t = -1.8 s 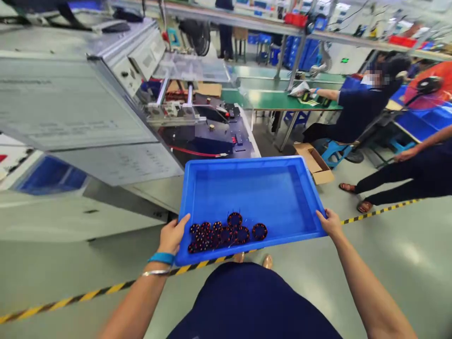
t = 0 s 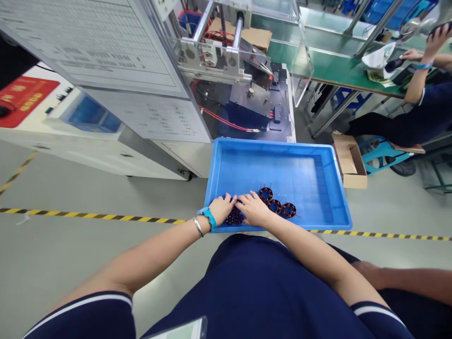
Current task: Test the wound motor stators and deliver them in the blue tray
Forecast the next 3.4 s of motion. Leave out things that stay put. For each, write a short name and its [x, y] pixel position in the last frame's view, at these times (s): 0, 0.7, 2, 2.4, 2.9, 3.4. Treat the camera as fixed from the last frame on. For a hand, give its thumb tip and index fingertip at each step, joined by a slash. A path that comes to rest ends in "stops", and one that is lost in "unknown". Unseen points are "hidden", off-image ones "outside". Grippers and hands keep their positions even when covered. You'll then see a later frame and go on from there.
small bunch of small wound stators: [230, 217] [233, 205] [231, 195] [235, 189] [227, 185] [171, 221]
larger bunch of small wound stators: [241, 215] [243, 204] [241, 193] [246, 191] [247, 191] [234, 194]
left hand: [228, 205]/[236, 197] [237, 216]/[234, 194] [239, 201]/[233, 186] [242, 194]/[237, 184] [236, 191]/[232, 179] [186, 224]/[174, 215]
right hand: [244, 220]/[237, 205] [245, 201]/[242, 198] [245, 201]/[239, 191] [245, 205]/[242, 190] [245, 198]/[242, 189] [225, 214]/[227, 193]

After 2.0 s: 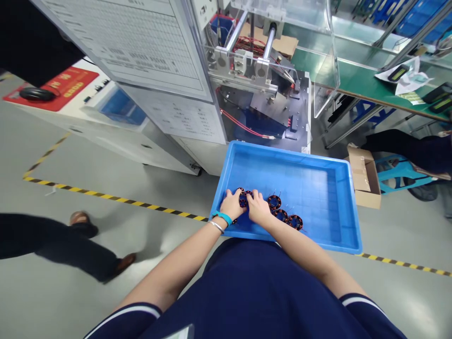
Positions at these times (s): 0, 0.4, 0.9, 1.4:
small bunch of small wound stators: [239, 200] [243, 195] [237, 191] [177, 221]
left hand: [246, 207]/[242, 191] [250, 201]/[246, 189] [244, 197]/[242, 185] [194, 226]/[184, 214]
right hand: [252, 208]/[248, 197] [252, 212]/[250, 196] [252, 205]/[251, 195] [231, 218]/[236, 197]

